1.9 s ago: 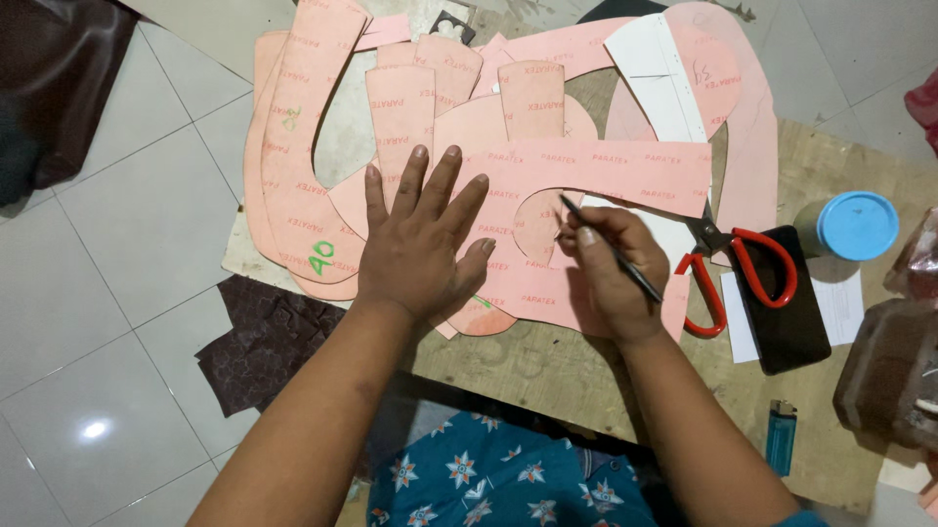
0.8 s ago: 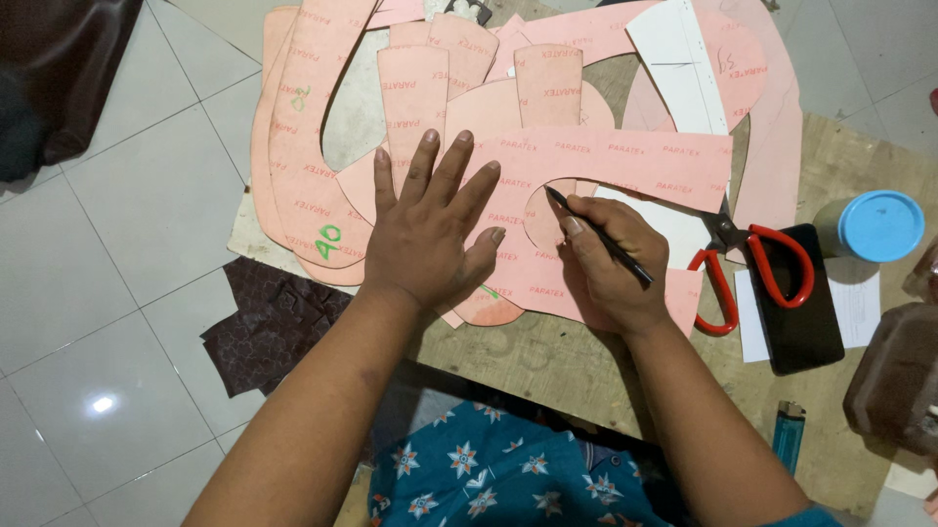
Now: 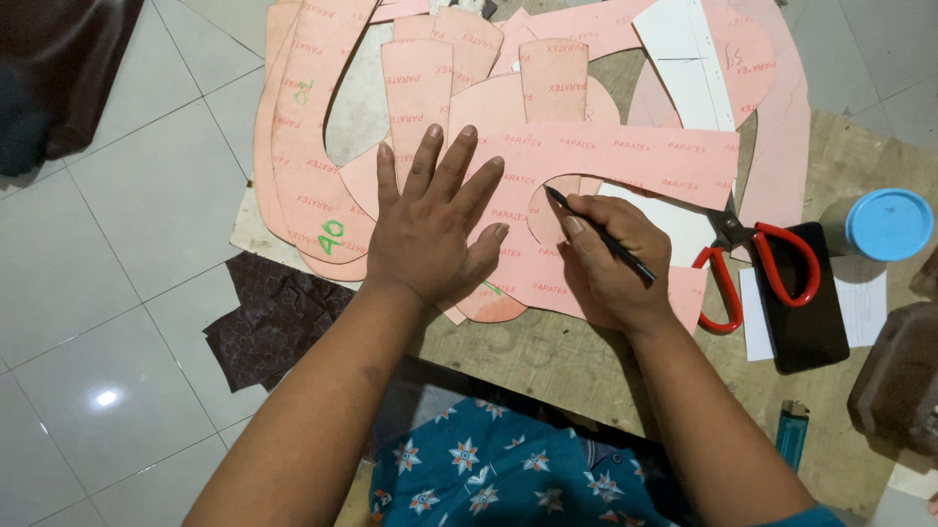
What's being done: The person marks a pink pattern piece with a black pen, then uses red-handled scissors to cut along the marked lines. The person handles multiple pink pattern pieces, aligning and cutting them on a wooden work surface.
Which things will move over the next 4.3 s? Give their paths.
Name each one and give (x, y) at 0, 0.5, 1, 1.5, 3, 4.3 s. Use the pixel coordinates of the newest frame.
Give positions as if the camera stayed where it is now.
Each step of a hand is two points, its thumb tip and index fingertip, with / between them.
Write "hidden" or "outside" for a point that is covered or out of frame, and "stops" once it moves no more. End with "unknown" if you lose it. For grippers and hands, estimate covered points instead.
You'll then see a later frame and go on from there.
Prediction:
black pen: (599, 233) (602, 232) (600, 232) (603, 233) (629, 205) (619, 212)
right hand: (571, 224)/(568, 206) (576, 225)/(574, 202) (573, 224)/(571, 204) (575, 226)/(573, 205) (580, 197)/(576, 183) (568, 208)/(567, 193)

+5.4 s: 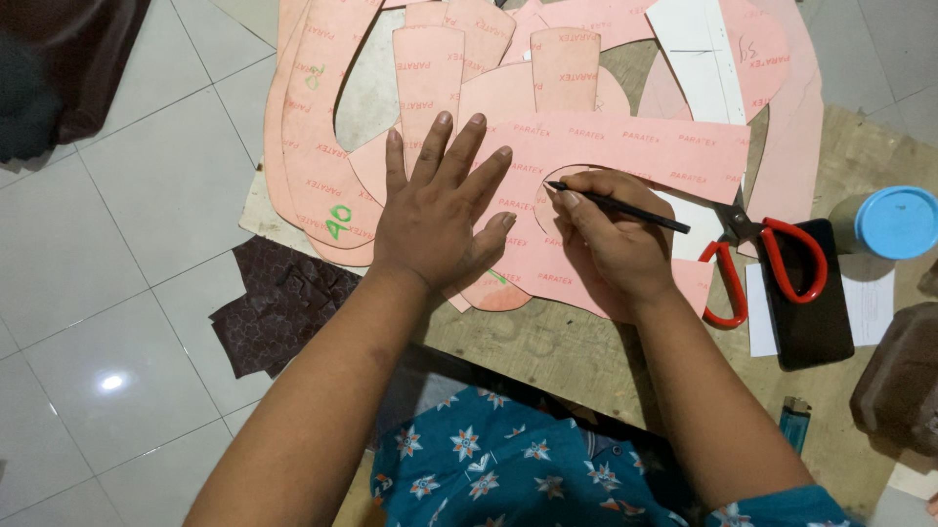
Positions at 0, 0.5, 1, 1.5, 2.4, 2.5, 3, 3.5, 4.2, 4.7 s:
right hand: (564, 200)/(560, 183) (568, 199)/(564, 182) (566, 199)/(564, 182) (564, 201)/(564, 187) (562, 206)/(558, 194) (565, 204)/(564, 193) (563, 205)/(560, 194) (563, 207)/(558, 196) (560, 210)/(556, 203) (562, 214)/(560, 205)

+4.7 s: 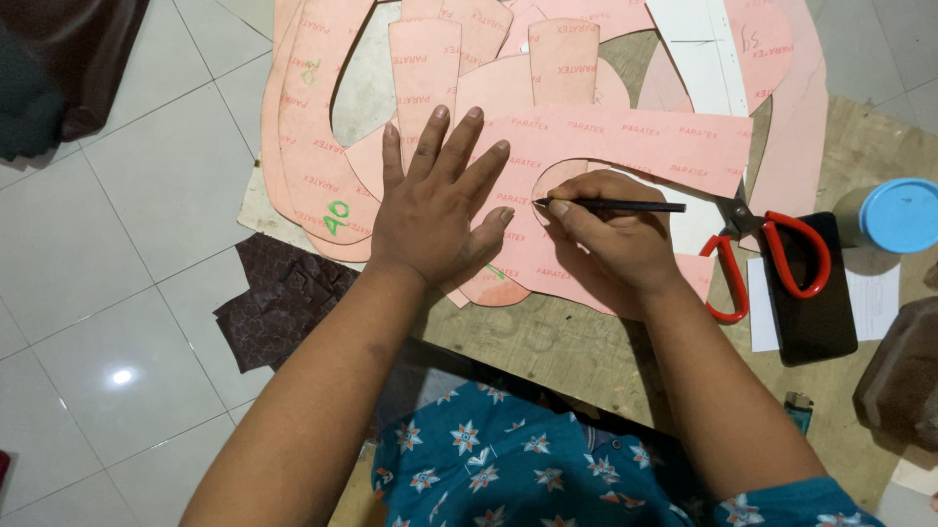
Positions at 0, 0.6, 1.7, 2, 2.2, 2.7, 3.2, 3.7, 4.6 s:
black pen: (610, 205) (611, 205) (612, 202) (611, 201) (611, 201) (614, 200) (611, 201) (608, 203) (632, 163)
U-shaped pink pattern piece: (516, 184) (516, 184) (516, 184) (516, 184) (516, 184) (516, 184) (516, 184) (516, 184) (516, 204)
right hand: (557, 210)/(555, 201) (558, 213)/(558, 207) (559, 202)/(556, 189) (559, 200)/(555, 186) (559, 200)/(556, 186) (564, 198)/(561, 183) (560, 201)/(557, 187) (559, 206)/(554, 197) (589, 176)/(581, 182)

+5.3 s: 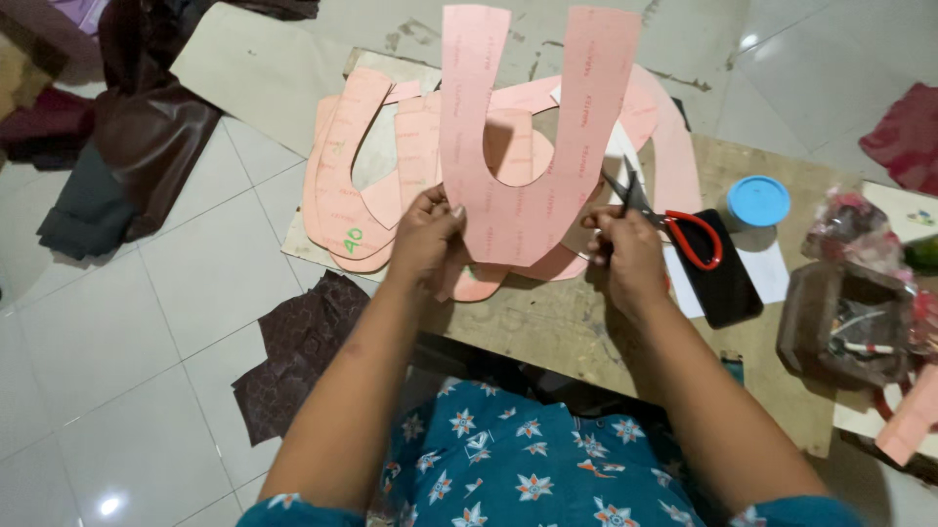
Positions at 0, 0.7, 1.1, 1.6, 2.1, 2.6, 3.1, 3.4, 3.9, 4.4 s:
U-shaped pink pattern piece: (514, 202) (530, 215) (529, 216) (526, 215) (527, 216) (527, 218) (517, 231) stops
left hand: (460, 208)/(455, 193) (481, 218)/(481, 205) (478, 222)/(479, 212) (479, 222)/(480, 213) (476, 225)/(479, 213) (480, 226)/(479, 215) (478, 225)/(445, 189) (479, 223)/(453, 179) stops
right hand: (606, 217)/(598, 214) (580, 230)/(581, 228) (579, 233)/(579, 232) (581, 232)/(582, 231) (583, 234)/(580, 228) (585, 235)/(584, 230) (588, 233)/(583, 242) (608, 187)/(593, 206) (568, 211)/(574, 200) (567, 211)/(569, 201)

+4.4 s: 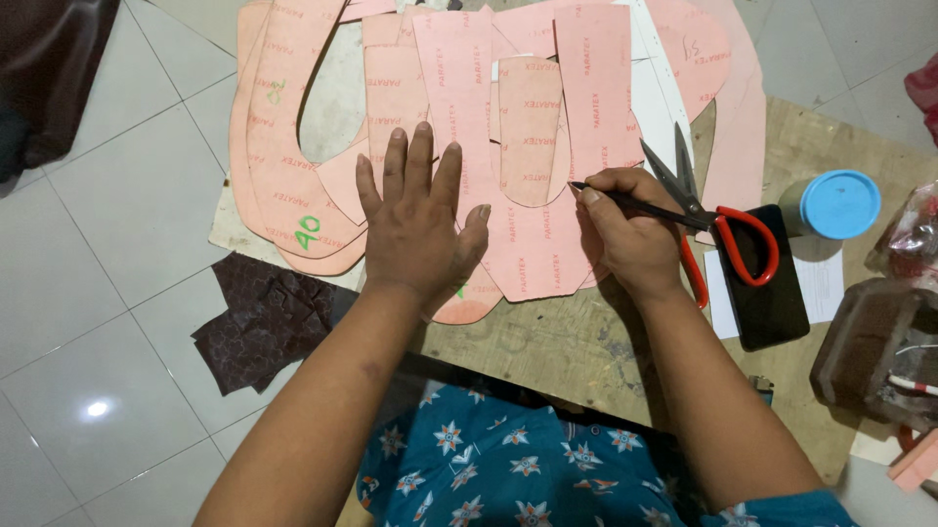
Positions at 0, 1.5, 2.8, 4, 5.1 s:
black pen: (638, 206) (638, 205) (585, 203) (573, 203) (577, 204)
right hand: (591, 195)/(595, 183) (590, 196)/(594, 186) (533, 203)/(536, 190) (526, 200)/(525, 189) (530, 202)/(528, 191)

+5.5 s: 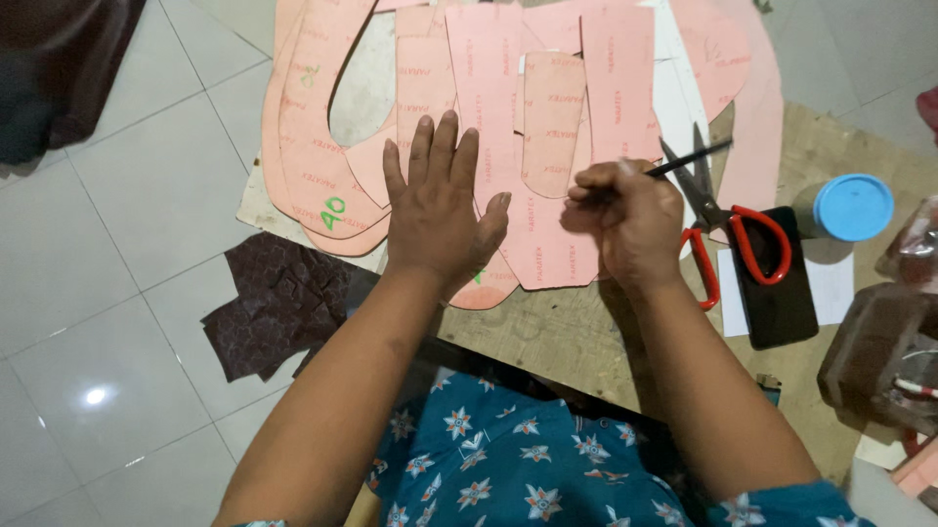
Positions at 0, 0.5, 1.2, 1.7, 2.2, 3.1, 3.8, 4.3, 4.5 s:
black pen: (654, 171) (658, 233) (663, 225) (689, 218) (729, 216) (690, 227) (685, 234) stops
U-shaped pink pattern piece: (551, 217) (551, 217) (557, 210) (573, 183) (609, 170) (551, 184) (567, 187) (579, 188) (579, 189)
left hand: (501, 200)/(466, 132) (492, 190)/(471, 135) (516, 162)/(499, 118) (517, 169)/(521, 142) (544, 164)/(547, 131) (529, 198)/(537, 167) (513, 166)/(526, 151) (517, 161)/(532, 151) (519, 159)/(534, 149)
right hand: (629, 165)/(593, 182) (643, 229)/(623, 207) (651, 216)/(614, 199) (679, 208)/(636, 184) (718, 202)/(677, 174) (689, 210)/(642, 189) (683, 223)/(633, 213) stops

